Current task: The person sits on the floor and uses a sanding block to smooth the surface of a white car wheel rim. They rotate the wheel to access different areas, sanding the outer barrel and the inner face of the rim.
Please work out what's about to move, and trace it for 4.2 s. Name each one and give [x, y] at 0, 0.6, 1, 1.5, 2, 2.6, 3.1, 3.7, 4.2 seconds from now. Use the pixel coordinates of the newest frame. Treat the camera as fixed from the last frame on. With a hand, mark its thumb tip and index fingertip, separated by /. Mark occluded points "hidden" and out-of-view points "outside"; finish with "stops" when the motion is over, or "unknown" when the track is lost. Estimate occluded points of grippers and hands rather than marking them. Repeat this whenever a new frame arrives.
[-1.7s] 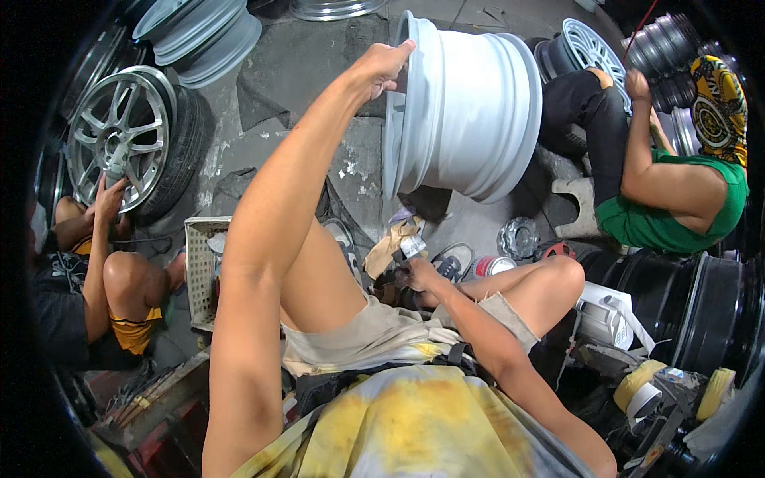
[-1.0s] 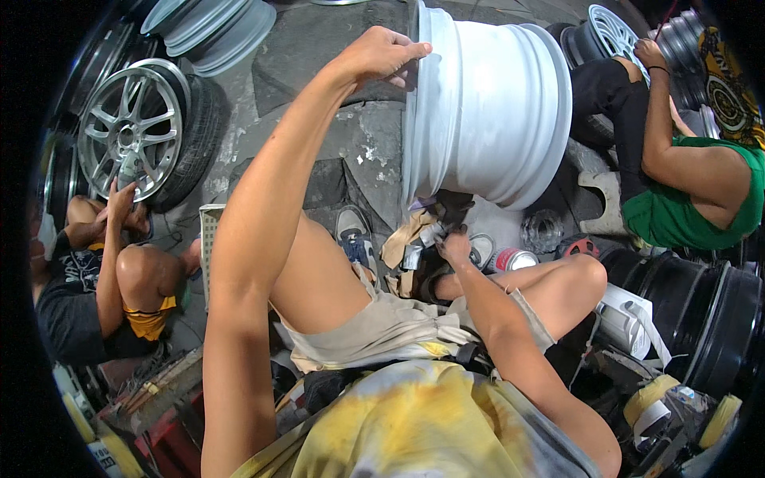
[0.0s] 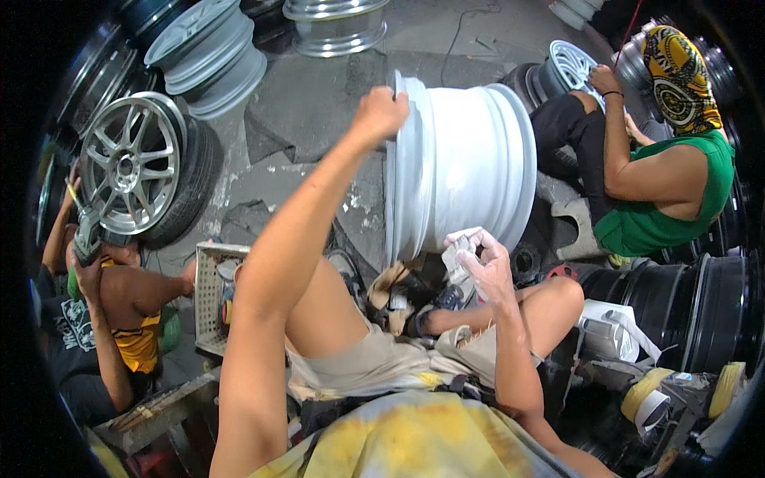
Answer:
small grey sanding pad: [457, 255] [473, 210] [469, 207] [465, 198] [461, 213] [466, 203] [482, 218] [481, 152] [484, 154]
left hand: [404, 95]/[392, 106] [405, 97]/[396, 106] [407, 96]/[399, 107] [408, 100]/[400, 110] [408, 104]/[400, 113] [407, 98]/[398, 112] [428, 93]/[417, 77] [471, 149]/[462, 154] [466, 143]/[466, 152]
right hand: [459, 250]/[462, 250] [465, 204]/[472, 205] [463, 195]/[468, 195] [458, 191]/[464, 191] [454, 200]/[462, 202] [458, 193]/[466, 195] [488, 194]/[490, 195] [505, 147]/[506, 136] [495, 154]/[490, 144]

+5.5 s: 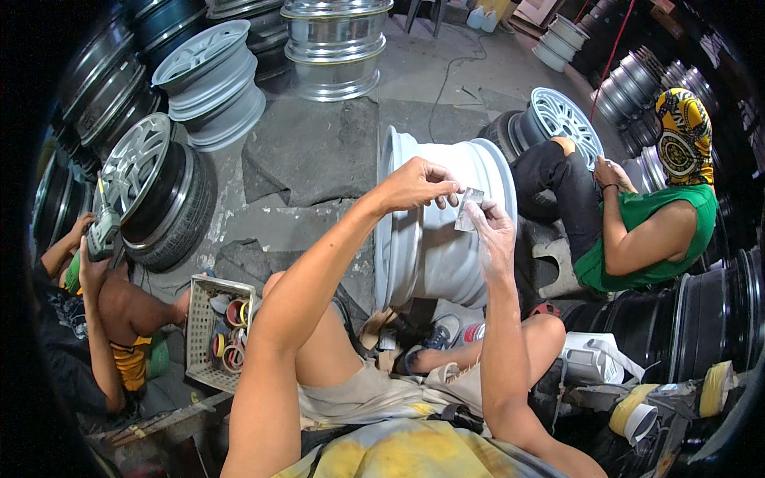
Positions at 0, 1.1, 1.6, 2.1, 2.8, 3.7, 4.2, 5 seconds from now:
small grey sanding pad: [470, 209] [441, 223] [439, 223] [434, 205] [445, 225] [424, 288] [396, 318] [443, 234]
left hand: [462, 188]/[460, 194] [403, 142]/[394, 148] [399, 131]/[390, 137] [399, 129]/[389, 134] [397, 132]/[387, 136] [398, 125]/[385, 128] [393, 119]/[383, 122] [395, 117]/[384, 129]
right hand: [472, 206]/[468, 200] [437, 237]/[438, 216] [434, 233]/[438, 211] [433, 228]/[436, 203] [444, 239]/[445, 214] [426, 295]/[425, 280] [397, 332]/[398, 323] [450, 240]/[451, 230]

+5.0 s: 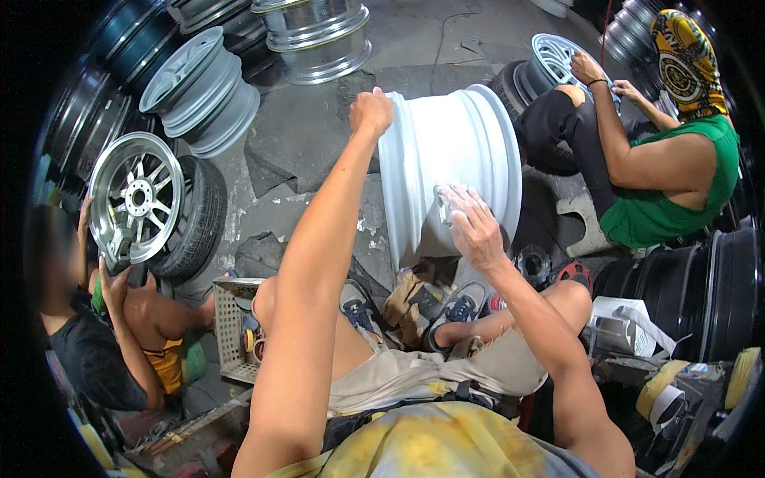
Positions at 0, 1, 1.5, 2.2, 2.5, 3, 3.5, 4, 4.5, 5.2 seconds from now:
white car wheel rim: [449, 174] [453, 171] [445, 170] [449, 171] [448, 171] [446, 172] [384, 179] [377, 180] [373, 178] [373, 189]
small grey sanding pad: [445, 203] [432, 137] [428, 160] [438, 134] [434, 152] [435, 286] [448, 266] [459, 250] [438, 213] [376, 157]
left hand: [378, 87]/[371, 101] [385, 82]/[377, 96] [377, 87]/[370, 100] [380, 85]/[374, 98] [379, 85]/[373, 96] [378, 86]/[370, 94] [326, 101]/[317, 108] [306, 110]/[298, 116] [283, 124]/[275, 138] [280, 136]/[272, 148]
right hand: [453, 209]/[452, 197] [435, 160]/[432, 140] [433, 175]/[426, 157] [443, 160]/[435, 140] [442, 176]/[433, 156] [441, 289]/[438, 278] [408, 270]/[410, 254] [459, 248]/[462, 248] [439, 215]/[442, 211] [376, 169]/[371, 164]

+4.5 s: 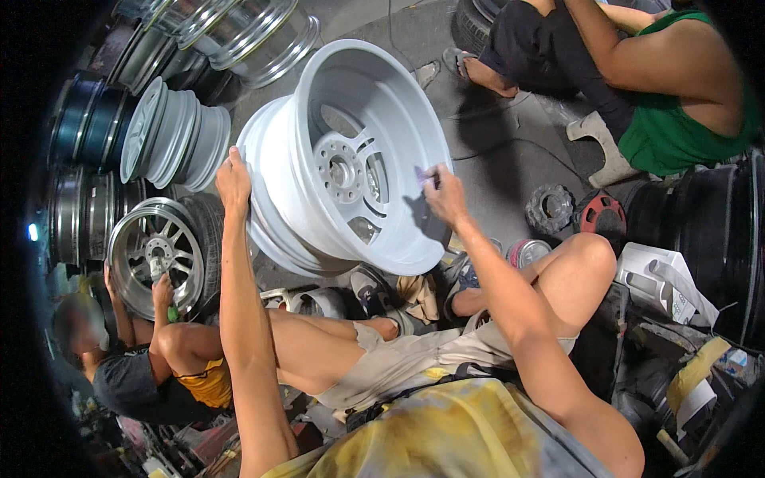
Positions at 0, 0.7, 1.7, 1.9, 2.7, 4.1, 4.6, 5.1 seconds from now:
small grey sanding pad: [427, 177] [343, 138] [340, 127] [306, 200] [376, 188] [344, 173] [355, 152] [363, 177]
left hand: [234, 148]/[237, 161] [232, 164]/[236, 173] [234, 158]/[236, 166] [229, 166]/[231, 173] [232, 162]/[235, 171] stops
right hand: [427, 179]/[431, 174] [346, 151]/[340, 148] [338, 140]/[334, 136] [318, 213]/[309, 207] [371, 189]/[368, 185] [343, 188]/[339, 185] [353, 146]/[350, 155] [348, 184]/[366, 181]

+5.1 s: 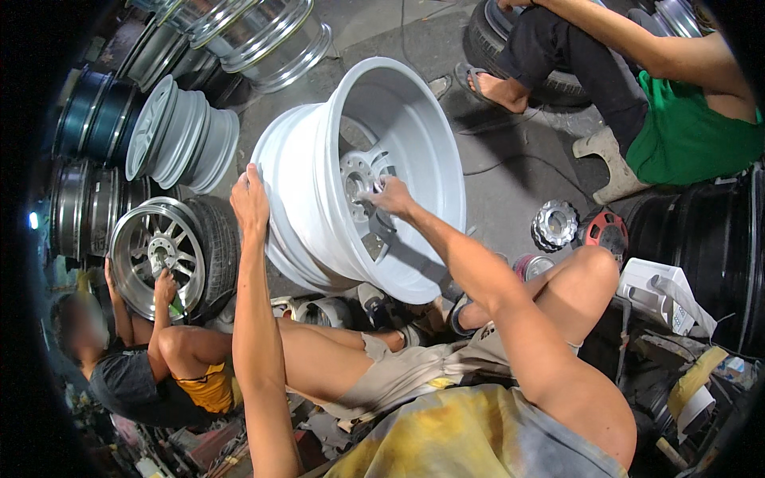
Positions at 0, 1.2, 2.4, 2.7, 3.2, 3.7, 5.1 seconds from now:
white car wheel rim: [360, 182] [362, 179] [355, 183] [366, 178] [422, 154] [438, 176] [415, 175]
small grey sanding pad: [374, 188] [368, 188] [427, 192] [480, 127] [483, 125] [446, 71] [468, 85]
left hand: [250, 166]/[250, 173] [252, 162]/[249, 170] [248, 172]/[272, 169] [271, 144]/[296, 153] [332, 88]/[345, 112] [354, 129]/[364, 153] [333, 121]/[344, 145]
right hand: [359, 194]/[377, 192] [382, 197]/[366, 191] [420, 198]/[427, 195] [464, 124]/[472, 127] [480, 127]/[481, 116] [452, 79]/[459, 77] [468, 89]/[477, 83]

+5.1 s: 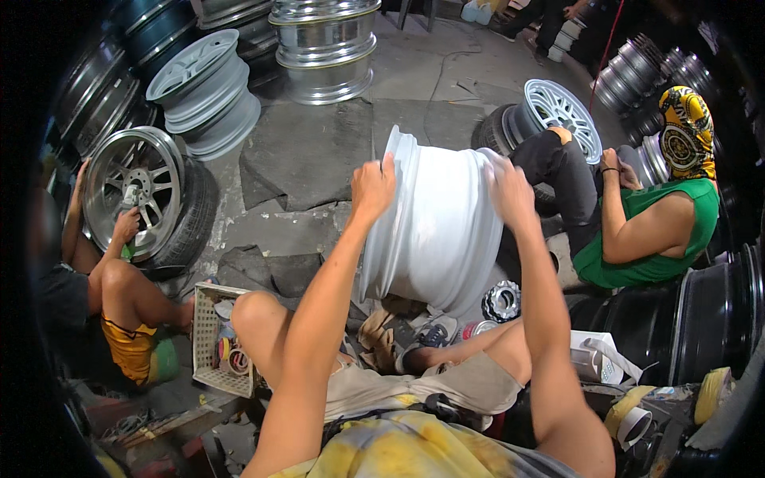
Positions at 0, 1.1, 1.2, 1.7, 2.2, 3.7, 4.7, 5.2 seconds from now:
white car wheel rim: [433, 222] [452, 234] [433, 225] [444, 231] [448, 236] [447, 234] [436, 233] [437, 226]
small grey sanding pad: [490, 173] [490, 161] [469, 175] [461, 158] [441, 148] [426, 152] [418, 168] [397, 197]
left hand: [394, 154]/[386, 177] [402, 179]/[394, 202] [392, 165]/[384, 187] [403, 165]/[396, 188] [406, 171]/[401, 196] [385, 182]/[388, 212] [381, 181]/[380, 204] [371, 166]/[377, 201]
right hand: [490, 176]/[496, 174] [485, 167]/[491, 165] [469, 184]/[472, 174] [458, 161]/[469, 165] [439, 148]/[447, 159] [417, 154]/[419, 159] [413, 174]/[416, 171] [393, 196]/[395, 183]

